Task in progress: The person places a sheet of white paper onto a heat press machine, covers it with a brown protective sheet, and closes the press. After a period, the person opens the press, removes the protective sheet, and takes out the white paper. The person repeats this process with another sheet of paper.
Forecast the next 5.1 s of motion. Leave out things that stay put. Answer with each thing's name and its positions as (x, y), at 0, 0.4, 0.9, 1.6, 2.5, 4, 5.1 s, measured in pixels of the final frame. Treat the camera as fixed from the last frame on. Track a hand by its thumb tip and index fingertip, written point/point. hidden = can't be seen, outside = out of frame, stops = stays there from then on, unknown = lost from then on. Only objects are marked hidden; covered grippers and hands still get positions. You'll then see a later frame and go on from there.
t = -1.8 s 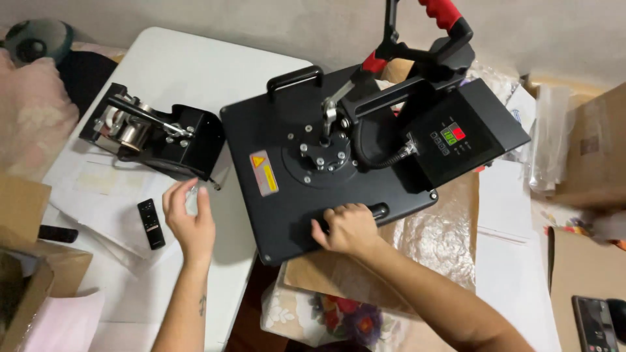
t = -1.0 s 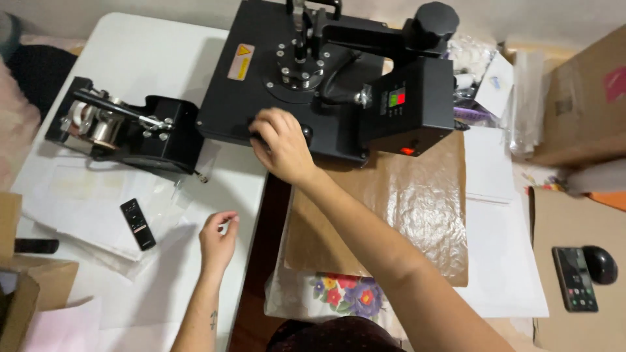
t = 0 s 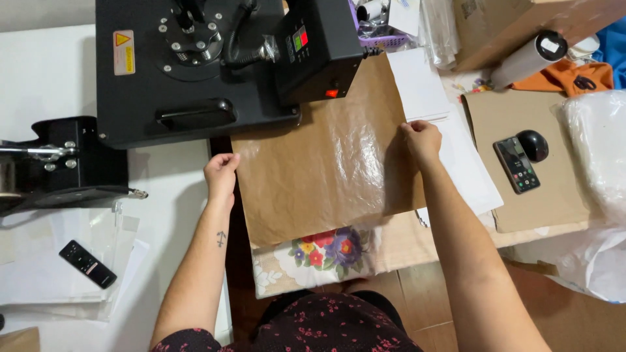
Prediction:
brown protective sheet: (328, 161) (336, 192) (384, 305) (340, 258) stops
white paper sheet: hidden (333, 139) (333, 139) (333, 139) (199, 279) hidden hidden
left hand: (238, 156)/(236, 157) (230, 232)/(229, 235) (261, 304)/(259, 303) (238, 220)/(245, 221) (175, 332)/(176, 335) (482, 227)/(475, 202) (469, 217)/(448, 182)
right hand: (402, 127)/(406, 127) (444, 185)/(444, 188) (449, 231)/(448, 237) (401, 158)/(386, 171) (327, 200)/(323, 204) (487, 186)/(487, 180) (501, 156)/(510, 139)

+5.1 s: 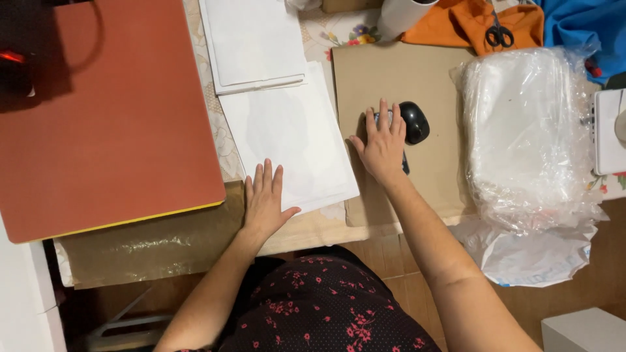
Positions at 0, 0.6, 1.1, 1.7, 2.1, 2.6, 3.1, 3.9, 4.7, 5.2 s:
white paper sheet with faint print: (289, 145) (289, 145) (289, 145) (289, 145) (289, 145) (289, 145) (287, 145) (154, 202) outside outside
left hand: (299, 209)/(280, 166) (280, 181)/(243, 170) (291, 197)/(253, 171) (280, 182)/(249, 170) (281, 185)/(251, 174) (280, 184)/(250, 173) (272, 187)/(241, 180) (138, 269)/(135, 239) (0, 184)/outside (98, 284)/(90, 252)
right hand: (351, 137)/(368, 113) (319, 177)/(336, 153) (330, 188)/(343, 162) (361, 176)/(383, 153) (345, 183)/(362, 159) (325, 176)/(343, 159) (336, 167)/(338, 169) (255, 223)/(262, 223) (131, 164)/(152, 149) (233, 261)/(218, 246)

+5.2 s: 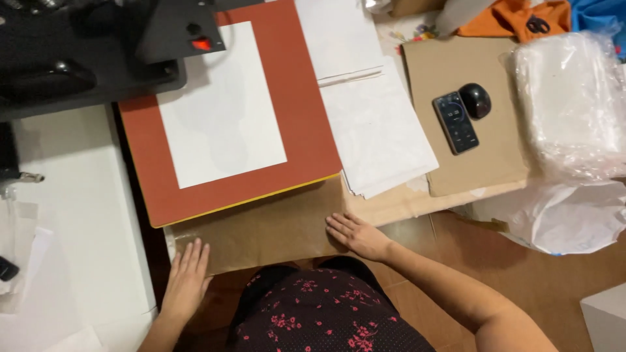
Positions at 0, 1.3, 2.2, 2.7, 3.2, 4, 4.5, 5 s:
black swing-away heat press: (88, 49) (88, 49) (88, 49) (88, 49) (88, 49) (88, 49) (97, 8) outside
brown protective sheet: (262, 233) (252, 182) (234, 129) (247, 115) (249, 112) (226, 121) (193, 151) (193, 151)
left hand: (211, 278)/(208, 244) (168, 242)/(163, 247) (151, 245)/(144, 242) (154, 239)/(145, 242) (149, 231)/(142, 232) (151, 226)/(150, 225) (103, 273)/(111, 269) (28, 348)/(35, 341)
right hand: (341, 240)/(326, 228) (304, 88)/(302, 91) (301, 9)/(296, 13) (312, 16)/(307, 14) (311, 25)/(311, 14) (305, 9)/outside outside outside/(30, 84)

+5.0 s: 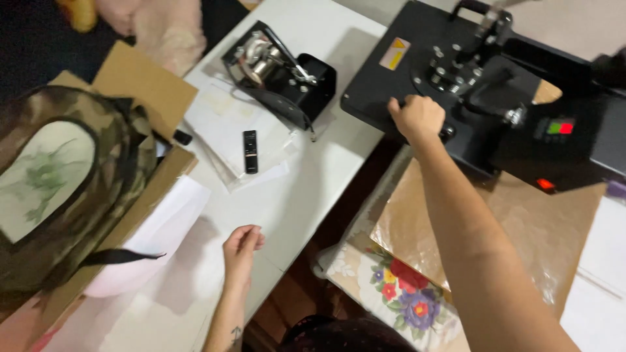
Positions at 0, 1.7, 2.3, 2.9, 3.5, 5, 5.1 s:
black swing-away heat press: (455, 86) (459, 199) (475, 208) (471, 206) (477, 204) (488, 224) (486, 224)
black remote control: (250, 152) (250, 152) (250, 152) (250, 152) (250, 152) (262, 132) (263, 130)
left hand: (256, 229)/(258, 228) (445, 157)/(442, 122) (452, 159)/(445, 128) (444, 164)/(445, 133) (447, 163)/(447, 134) (261, 127)/(263, 124) (261, 123)/(264, 120)

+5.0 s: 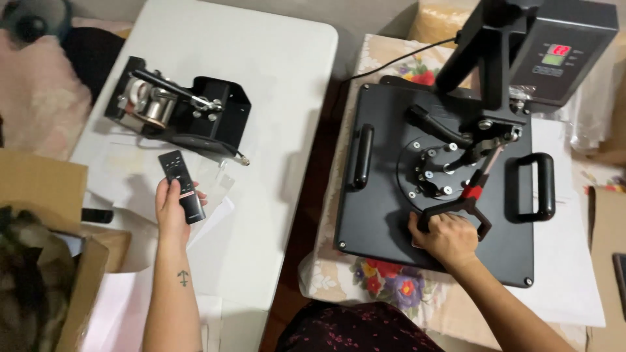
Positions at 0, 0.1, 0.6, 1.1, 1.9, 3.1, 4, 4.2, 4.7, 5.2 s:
black remote control: (182, 187) (179, 191) (183, 202) (33, 233) (131, 245) (160, 201) (147, 169) (170, 184) (199, 224) (209, 187)
left hand: (177, 183)/(180, 178) (172, 183)/(176, 176) (162, 175)/(178, 183) outside/(34, 205) (120, 231)/(114, 231) (155, 189)/(156, 190) (123, 161)/(135, 155) (149, 177)/(154, 169) (176, 218)/(180, 205) (181, 169)/(193, 162)
right hand: (413, 219)/(436, 228) (412, 219)/(435, 227) (409, 220)/(432, 229) (409, 215)/(433, 228) (406, 218)/(429, 234) (408, 218)/(428, 224) (409, 213)/(431, 229) (408, 215)/(427, 227) (405, 229)/(430, 238) (408, 225)/(430, 239)

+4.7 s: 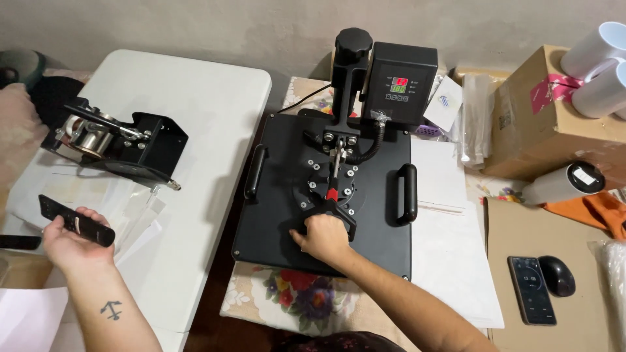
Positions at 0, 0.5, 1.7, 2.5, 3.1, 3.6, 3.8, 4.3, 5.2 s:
black remote control: (76, 221) (77, 184) (69, 202) (116, 237) (123, 244) stops
left hand: (61, 218)/(70, 209) (61, 172)/(77, 168) (59, 196)/(71, 192) (115, 233)/(112, 238) (157, 191)/(143, 186) (277, 163)/(261, 142) (272, 163)/(263, 142) (271, 158)/(266, 142) (268, 159)/(258, 144)
right hand: (293, 232)/(316, 239) (298, 229)/(319, 241) (299, 226)/(318, 241) (298, 223)/(317, 240) (295, 218)/(314, 234) (298, 225)/(314, 229) stops

